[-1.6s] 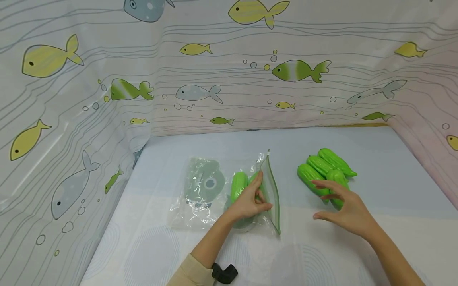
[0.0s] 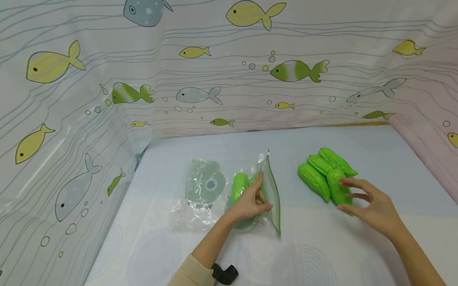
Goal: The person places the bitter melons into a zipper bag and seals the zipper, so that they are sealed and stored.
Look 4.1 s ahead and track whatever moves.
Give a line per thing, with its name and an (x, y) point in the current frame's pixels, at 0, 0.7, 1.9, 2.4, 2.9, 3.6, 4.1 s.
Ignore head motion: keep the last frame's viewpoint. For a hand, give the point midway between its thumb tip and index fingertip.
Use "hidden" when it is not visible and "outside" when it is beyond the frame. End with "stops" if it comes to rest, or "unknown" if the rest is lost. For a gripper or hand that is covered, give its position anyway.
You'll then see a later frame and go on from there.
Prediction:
green bitter melon: (339, 188) (341, 189) (341, 189) (341, 187) (340, 184) (332, 183) (322, 183)
right hand: (339, 196) (343, 192) (343, 193) (343, 193) (342, 192) (335, 190) (326, 189)

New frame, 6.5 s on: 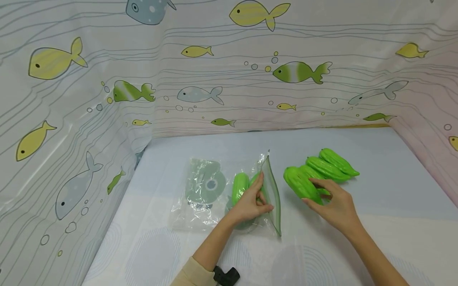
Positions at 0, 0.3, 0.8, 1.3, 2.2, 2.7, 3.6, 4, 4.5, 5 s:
green bitter melon: (302, 185) (296, 186) (284, 191) (281, 194) (266, 206) (259, 216) stops
green bitter melon: (240, 188) (240, 188) (240, 188) (240, 188) (234, 192) (226, 194) stops
right hand: (304, 191) (298, 192) (286, 197) (283, 199) (273, 203) (270, 204) (293, 194) (301, 194) (306, 193) (308, 191)

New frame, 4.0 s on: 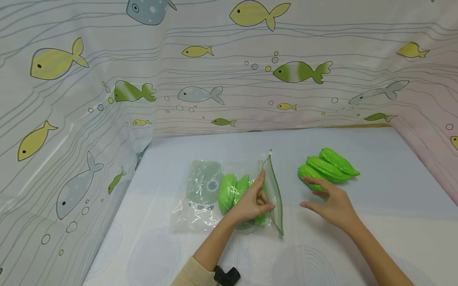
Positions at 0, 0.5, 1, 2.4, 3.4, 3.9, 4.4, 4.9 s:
right hand: (301, 194) (306, 192) (308, 191) (315, 185) (317, 184) (319, 183) stops

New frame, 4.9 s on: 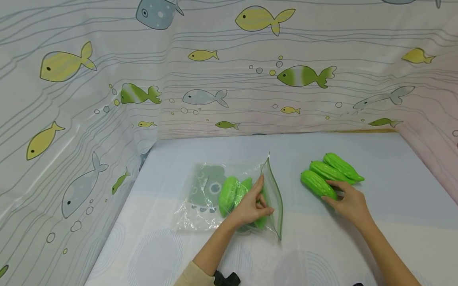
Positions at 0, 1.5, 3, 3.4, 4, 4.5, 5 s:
green bitter melon: (318, 185) (308, 185) (295, 189) (289, 193) (284, 195) (281, 198) (272, 199)
right hand: (323, 191) (312, 192) (299, 197) (293, 200) (288, 202) (283, 205) (277, 202)

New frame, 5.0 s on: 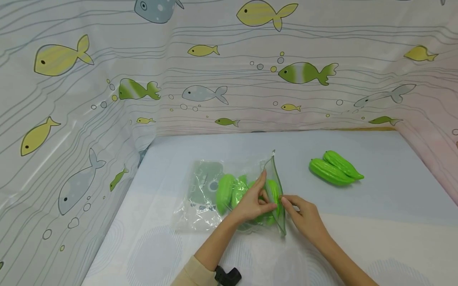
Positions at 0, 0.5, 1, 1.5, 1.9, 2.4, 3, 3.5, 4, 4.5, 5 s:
green bitter melon: (273, 197) (267, 206) stops
right hand: (278, 200) (275, 201) (277, 199) (277, 201) (277, 202) (283, 203) (293, 197) (299, 195) (305, 191) (315, 188) (319, 185)

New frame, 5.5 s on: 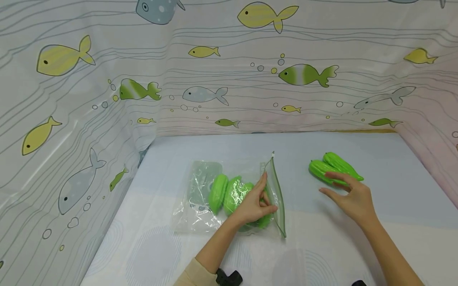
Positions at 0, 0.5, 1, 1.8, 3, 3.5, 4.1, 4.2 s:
right hand: (322, 185) (325, 184) (328, 180) (328, 176) (329, 175) (333, 177) (330, 184) (329, 185)

